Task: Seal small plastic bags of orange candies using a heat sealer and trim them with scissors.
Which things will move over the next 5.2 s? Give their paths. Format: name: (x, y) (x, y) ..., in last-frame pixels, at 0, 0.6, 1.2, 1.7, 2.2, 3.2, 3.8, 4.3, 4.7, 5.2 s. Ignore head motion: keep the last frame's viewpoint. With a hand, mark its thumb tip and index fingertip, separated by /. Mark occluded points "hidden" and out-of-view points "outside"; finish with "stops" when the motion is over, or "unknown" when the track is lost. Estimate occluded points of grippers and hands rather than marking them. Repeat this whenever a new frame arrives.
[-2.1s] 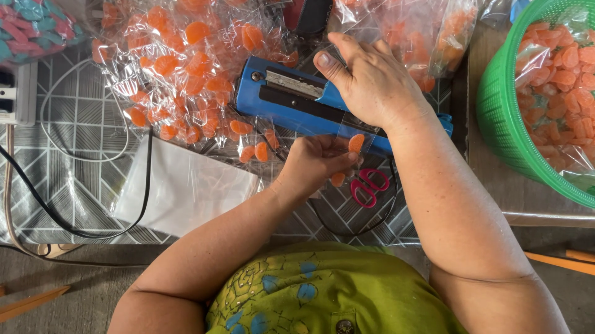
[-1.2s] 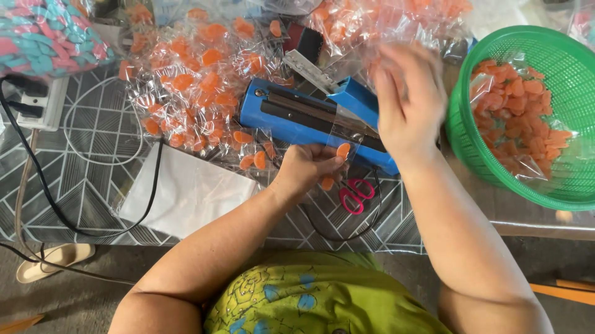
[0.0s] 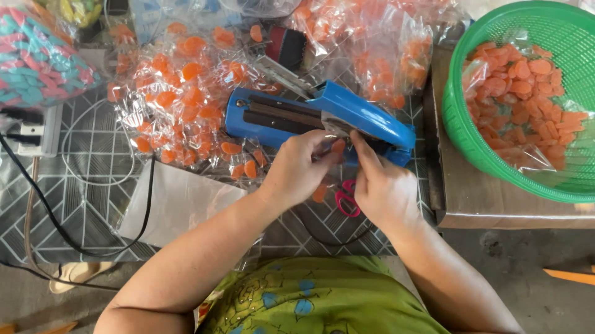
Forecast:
clear plastic strip with orange candies: (332, 162) (336, 171) (319, 194) (321, 191) (314, 198) (315, 195) (310, 197) (317, 203) (329, 202) (326, 196)
orange candy slice: hidden hidden hidden hidden outside (325, 164) (329, 168) (335, 179) (340, 190) (336, 186)
left hand: (347, 155)/(346, 137) (345, 182)/(329, 169) (336, 164)/(340, 165) (340, 173)/(340, 172) (335, 181)/(338, 152) (340, 187)/(334, 145) (336, 183)/(330, 140) (342, 189)/(338, 147) (335, 215)/(348, 189) (343, 204)/(348, 187)
right hand: (362, 165)/(347, 132) (344, 175)/(338, 169) (500, 134)/(499, 131) (576, 146)/(568, 132) outside (330, 159)/(333, 156) (336, 166)/(336, 161) (335, 179)/(321, 168) (350, 184)/(345, 177) (345, 181)/(341, 177)

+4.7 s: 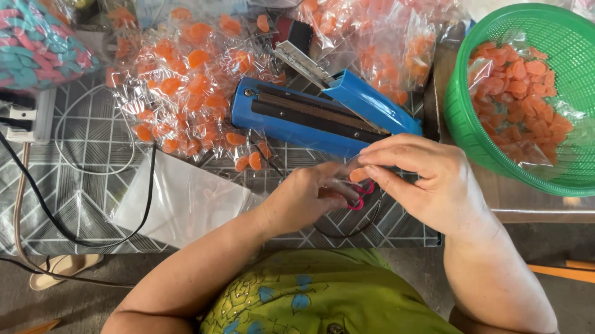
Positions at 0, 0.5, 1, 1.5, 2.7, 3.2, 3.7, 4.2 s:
blue heat sealer: (331, 111) (331, 111) (331, 111) (331, 111) (322, 113) stops
clear plastic strip with orange candies: (342, 188) (339, 183) (331, 177) (332, 162) stops
orange candy slice: (358, 174) (351, 172) (338, 161) (340, 140) stops
left hand: (345, 202)/(358, 177) (356, 190)/(360, 174) (340, 151)/(338, 151) (343, 151)/(341, 149) (339, 137)/(340, 149) (345, 161)/(343, 159) stops
right hand: (368, 168)/(363, 161) (359, 168)/(356, 163) (360, 150)/(372, 129) (347, 155)/(349, 139) (325, 67)/(326, 49) (320, 68)/(322, 67) (321, 68)/(323, 70) (319, 69)/(323, 75)

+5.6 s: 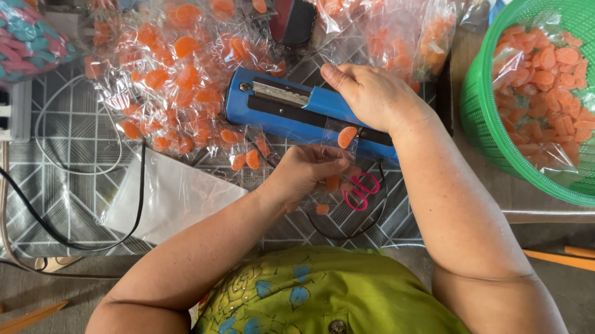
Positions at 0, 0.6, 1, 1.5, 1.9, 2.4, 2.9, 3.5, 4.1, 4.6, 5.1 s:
blue heat sealer: (324, 109) (331, 113) (331, 111) (325, 108) (324, 108) (324, 108) (324, 108) (324, 109) (337, 111) stops
orange candy slice: (347, 137) (346, 135) (353, 136) (354, 138) (354, 138) (354, 137) (355, 137) (354, 137) (353, 138) (350, 140) (352, 152)
left hand: (347, 162)/(350, 160) (343, 148)/(349, 152) (349, 147)/(356, 156) (355, 153)/(357, 154) (357, 154)/(358, 157) (355, 150)/(357, 155) (357, 159)/(358, 157) (354, 149)/(356, 154) (358, 148)/(357, 150) (353, 150)/(351, 153) (352, 139)/(344, 152)
right hand: (324, 65)/(329, 78) (368, 60)/(359, 49) (334, 46)/(332, 28) (307, 59)/(320, 61) (308, 61)/(319, 64) (307, 61)/(320, 59) (306, 60)/(320, 65) (306, 62)/(322, 77) (375, 151)/(364, 135) (365, 143)/(342, 110) (384, 157)/(368, 117)

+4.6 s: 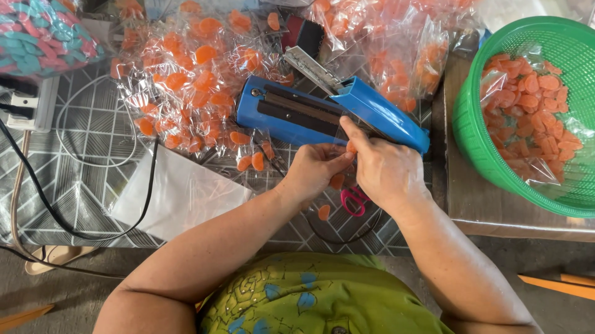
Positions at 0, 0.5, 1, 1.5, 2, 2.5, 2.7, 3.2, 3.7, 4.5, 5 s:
clear plastic strip with orange candies: (341, 165) (346, 163) (348, 174) (327, 173) (320, 167) (342, 189) (341, 188) (348, 195) (340, 192) (324, 177) (324, 186)
pink-handled scissors: (351, 199) (351, 199) (351, 199) (351, 199) (357, 209) (371, 225) (375, 225) (371, 225) (367, 228) (361, 186) (386, 236)
orange candy slice: (351, 148) (353, 158) (355, 170) (339, 164) (330, 156) (357, 176) (357, 175) (365, 188) (352, 180) (326, 175) (334, 171)
left hand: (353, 156)/(352, 160) (354, 146)/(345, 158) (345, 176)/(348, 172) (321, 185)/(307, 119) (318, 188)/(336, 156) (341, 209)/(370, 173) (334, 204)/(367, 173) (347, 221)/(376, 184) (325, 220)/(360, 177) (350, 186)/(327, 134) (319, 206)/(341, 161)
right hand: (365, 150)/(345, 119) (382, 164)/(368, 126) (369, 176)/(361, 167) (356, 204)/(359, 185) (362, 216)/(358, 202) (363, 244)/(361, 215) (369, 246)/(365, 217) (362, 244)/(358, 211) (361, 254)/(355, 219) (337, 196)/(368, 160) (366, 257)/(363, 211)

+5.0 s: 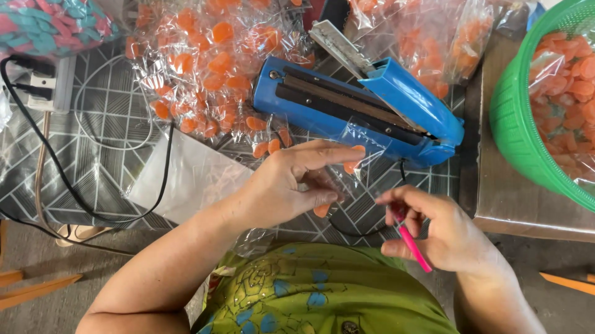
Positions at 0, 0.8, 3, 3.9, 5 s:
clear plastic strip with orange candies: (341, 178) (359, 201) hidden hidden hidden
pink-handled scissors: (404, 232) (385, 230) (377, 187) stops
orange candy slice: (352, 162) (373, 188) hidden hidden hidden
narrow clear plastic sleeve: hidden hidden hidden (251, 218) (352, 177)
left hand: (334, 199)/(361, 153) (355, 222)/(385, 181) outside (238, 204)/(233, 175) (350, 183)/(354, 148)
right hand: (382, 253)/(380, 205) (367, 254)/(370, 230) (417, 214)/(420, 212) (339, 185)/(331, 182) (375, 182)/(369, 179)

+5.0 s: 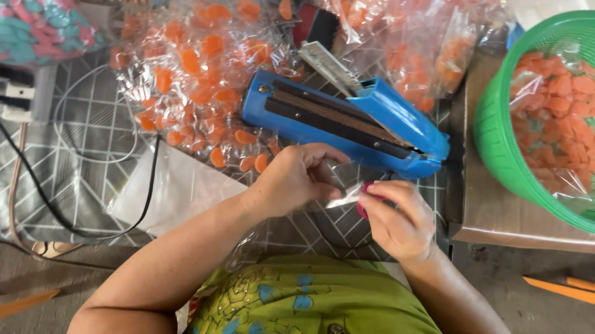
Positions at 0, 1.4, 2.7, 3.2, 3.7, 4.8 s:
blue heat sealer: (351, 118) (351, 118) (351, 118) (351, 118) (351, 118) (335, 118)
narrow clear plastic sleeve: (344, 193) (362, 179) (348, 188) (359, 186) (310, 143) (351, 142)
orange candy slice: hidden (572, 129) hidden hidden (311, 188) (354, 144)
left hand: (342, 198)/(345, 164) (381, 177)/(378, 181) (365, 215)/(369, 161) (338, 205)/(333, 209) (315, 187)/(311, 171) (351, 149)/(348, 149)
right hand: (367, 198)/(361, 196) (562, 129)/(578, 122) (378, 191)/(376, 184) (407, 154)/(403, 166) (413, 75)/(419, 45) (337, 82)/(339, 38)

